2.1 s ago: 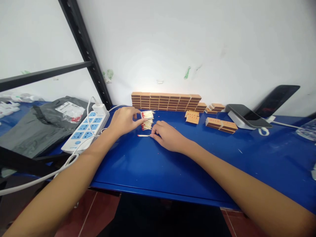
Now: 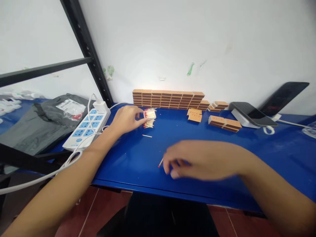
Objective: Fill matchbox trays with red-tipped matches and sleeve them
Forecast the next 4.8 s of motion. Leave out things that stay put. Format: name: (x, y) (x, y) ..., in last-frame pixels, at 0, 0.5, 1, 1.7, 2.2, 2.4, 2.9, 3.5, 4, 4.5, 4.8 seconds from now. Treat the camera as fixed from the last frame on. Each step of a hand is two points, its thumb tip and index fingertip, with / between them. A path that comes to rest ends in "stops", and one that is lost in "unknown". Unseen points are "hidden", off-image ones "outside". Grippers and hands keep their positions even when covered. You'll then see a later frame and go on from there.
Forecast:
white matchbox tray filled with matches: (150, 114) (150, 113) (149, 113) (149, 113) (149, 112) (147, 109) (148, 110) (155, 120) stops
red-tipped match: (161, 162) (161, 162) (161, 162) (161, 162) (151, 142) (145, 137) (145, 138) hidden hidden hidden hidden
red-tipped match: hidden hidden hidden (162, 162) (152, 143) (146, 137) (146, 138) hidden hidden hidden hidden
left hand: (149, 119)/(142, 118) (150, 118)/(142, 118) (148, 118)/(141, 116) (148, 118)/(142, 116) (147, 116)/(141, 115) (147, 114)/(138, 115) (147, 116)/(140, 115) (155, 125)/(146, 123) (157, 128)/(148, 125) (157, 127)/(147, 125) (156, 126)/(146, 125)
right hand: (173, 176)/(172, 182) (175, 214)/(167, 208) unknown

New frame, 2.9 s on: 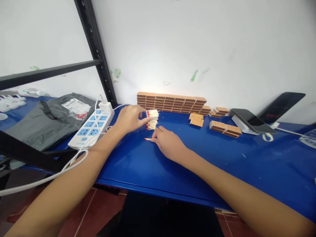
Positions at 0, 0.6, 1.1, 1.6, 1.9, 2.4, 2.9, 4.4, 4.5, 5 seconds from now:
white matchbox tray filled with matches: (153, 113) (159, 123) (161, 125) (161, 125) (159, 125) (152, 113) (153, 114) (153, 116) (153, 116) (159, 123)
small bunch of red-tipped matches: hidden hidden hidden hidden hidden (150, 129) (151, 131) (151, 133) (152, 132) (159, 122)
left hand: (151, 118)/(144, 118) (159, 128)/(150, 125) (161, 131)/(152, 128) (161, 130)/(151, 128) (160, 129)/(150, 127) (152, 117)/(145, 117) (153, 118)/(145, 118) (153, 120)/(146, 119) (153, 121)/(147, 119) (159, 127)/(152, 124)
right hand: (153, 138)/(154, 140) (167, 122)/(167, 124) (166, 123)/(165, 125) (165, 122)/(165, 124) (161, 122)/(163, 123) (155, 131)/(154, 132) (155, 131)/(155, 132) (156, 132)/(157, 134) (158, 130)/(158, 132) (163, 123)/(163, 124)

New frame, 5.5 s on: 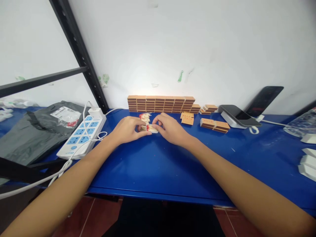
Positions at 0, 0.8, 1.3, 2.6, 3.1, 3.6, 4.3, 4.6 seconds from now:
white matchbox tray filled with matches: (152, 128) (153, 138) (153, 136) (153, 131) (152, 132) (148, 130) hidden hidden
orange matchbox sleeve: (187, 120) (185, 120) (176, 133) (163, 129) (163, 130) (156, 130) (155, 124) (154, 124)
left hand: (152, 134)/(146, 131) (154, 144)/(149, 136) (152, 142)/(148, 137) (152, 138)/(148, 133) (153, 138)/(148, 133) (155, 139)/(152, 129) (152, 121)/(152, 125) (151, 121)/(151, 125)
right hand: (154, 126)/(154, 127) (187, 125)/(191, 122) (177, 140)/(179, 133) (164, 135)/(164, 127) (163, 136)/(163, 128) (158, 137)/(157, 129) (157, 130)/(156, 121) (158, 130)/(156, 121)

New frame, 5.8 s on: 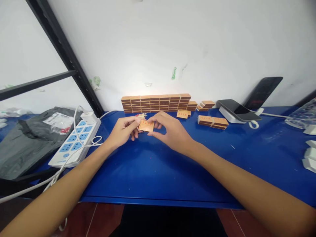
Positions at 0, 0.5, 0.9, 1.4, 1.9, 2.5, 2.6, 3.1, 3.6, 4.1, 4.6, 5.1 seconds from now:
orange matchbox sleeve: (146, 126) (147, 124) (148, 121) (151, 126) (151, 128) (152, 127) (160, 118) (191, 113) (191, 119) (190, 120) (193, 120) (193, 120)
left hand: (144, 121)/(146, 124) (145, 122)/(146, 130) (146, 123)/(147, 123) (151, 129)/(151, 131) (151, 131)/(152, 133) (151, 129)/(151, 128) (149, 123)/(150, 122) (77, 54)/(87, 61) (136, 103)/(133, 107) (144, 119)/(142, 121) (147, 121)/(146, 122) (150, 122)/(148, 123)
right hand: (150, 132)/(148, 124) (151, 131)/(148, 123) (151, 129)/(155, 120) (156, 131)/(157, 131) (156, 135)/(151, 130) (151, 134)/(150, 125) (159, 126)/(158, 116) (186, 122)/(189, 114) (187, 124)/(192, 120) (187, 115)/(190, 113) (242, 101)/(244, 103) (305, 156)/outside

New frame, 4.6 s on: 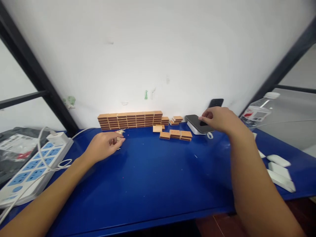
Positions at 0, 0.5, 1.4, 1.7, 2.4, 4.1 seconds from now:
white matchbox tray: hidden hidden (237, 158) (229, 159) (133, 160) (133, 160)
white matchbox tray: (279, 170) (279, 170) (251, 161) (238, 160) (132, 163) (132, 163)
white matchbox tray: (281, 182) (281, 182) (250, 171) (236, 166) (141, 171) (141, 171)
white matchbox tray: (250, 138) (250, 138) (250, 138) (250, 138) (250, 138) (225, 122)
right hand: (200, 119)/(203, 121) (246, 162)/(255, 150) (234, 162)/(241, 147) (219, 161)/(222, 150) (141, 157)/(139, 142) (212, 120)/(223, 126)

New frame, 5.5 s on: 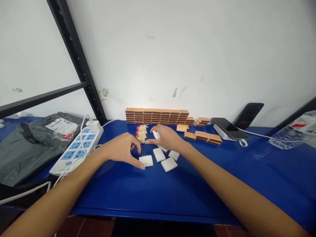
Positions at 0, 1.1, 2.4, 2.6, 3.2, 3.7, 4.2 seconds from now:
white matchbox tray: (146, 161) (138, 155) (150, 150) (150, 150) (150, 151) (149, 153) (152, 152)
left hand: (144, 167)/(139, 156) (136, 163)/(135, 155) (150, 155)/(146, 150) (149, 155)/(147, 149) (150, 156)/(148, 149) (151, 161)/(149, 155) (151, 158)/(148, 150)
right hand: (145, 142)/(151, 133) (150, 146)/(153, 148) (156, 151)/(158, 150) (156, 151)/(157, 151) (155, 152)/(155, 153) (154, 156)/(152, 158) (157, 146)/(156, 147)

